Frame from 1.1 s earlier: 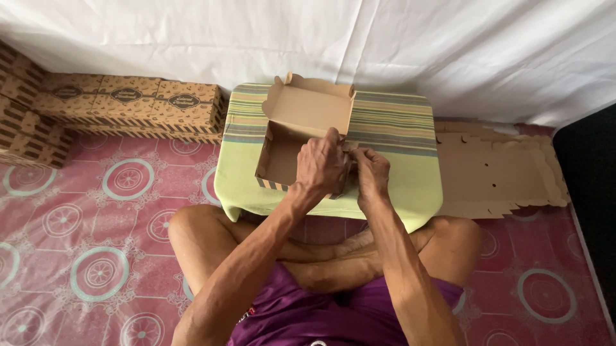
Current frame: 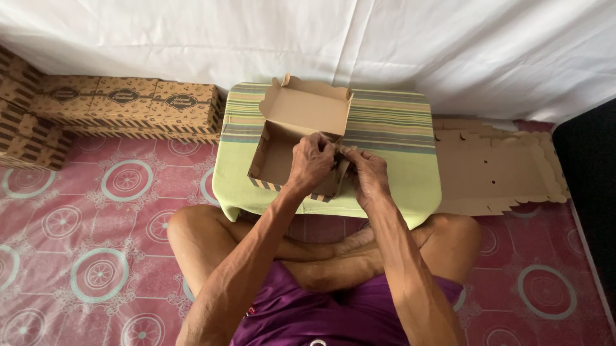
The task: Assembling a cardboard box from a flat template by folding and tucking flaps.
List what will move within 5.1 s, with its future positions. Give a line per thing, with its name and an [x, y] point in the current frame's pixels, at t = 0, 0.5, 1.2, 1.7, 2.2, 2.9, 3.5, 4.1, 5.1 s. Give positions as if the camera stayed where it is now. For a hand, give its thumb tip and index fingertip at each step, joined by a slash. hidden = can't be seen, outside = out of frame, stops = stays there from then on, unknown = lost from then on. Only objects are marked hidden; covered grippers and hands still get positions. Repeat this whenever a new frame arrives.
left hand: [332, 147]/[331, 155] [333, 146]/[331, 154] [335, 148]/[332, 154] [332, 150]/[330, 155] [332, 152]/[330, 157] [335, 153]/[334, 157] [331, 145]/[331, 151] [327, 148]/[325, 155] [321, 181]/[323, 181]
right hand: [344, 151]/[347, 156] [345, 150]/[347, 156] [343, 149]/[346, 155] [342, 149]/[347, 155] [342, 151]/[346, 156] [341, 150]/[347, 156] [349, 150]/[349, 156] [352, 149]/[345, 154] [327, 149]/[341, 152]

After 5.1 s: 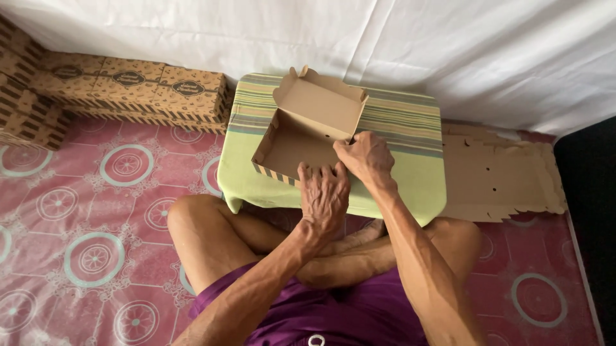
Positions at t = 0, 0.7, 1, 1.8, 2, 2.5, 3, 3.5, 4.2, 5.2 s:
left hand: [332, 180]/[334, 180] [329, 181]/[332, 185] [330, 185]/[335, 185] [327, 184]/[330, 183] [325, 183]/[326, 184] [326, 181]/[329, 185] [329, 180]/[330, 184] [280, 133]/[272, 123] [280, 134]/[272, 122] [259, 169]/[256, 170]
right hand: [339, 147]/[351, 152] [332, 145]/[350, 151] [335, 147]/[345, 154] [327, 147]/[345, 153] [326, 146]/[346, 153] [333, 146]/[348, 154] [334, 146]/[345, 153] [341, 149]/[360, 162] [344, 147]/[358, 159] [339, 190]/[332, 190]

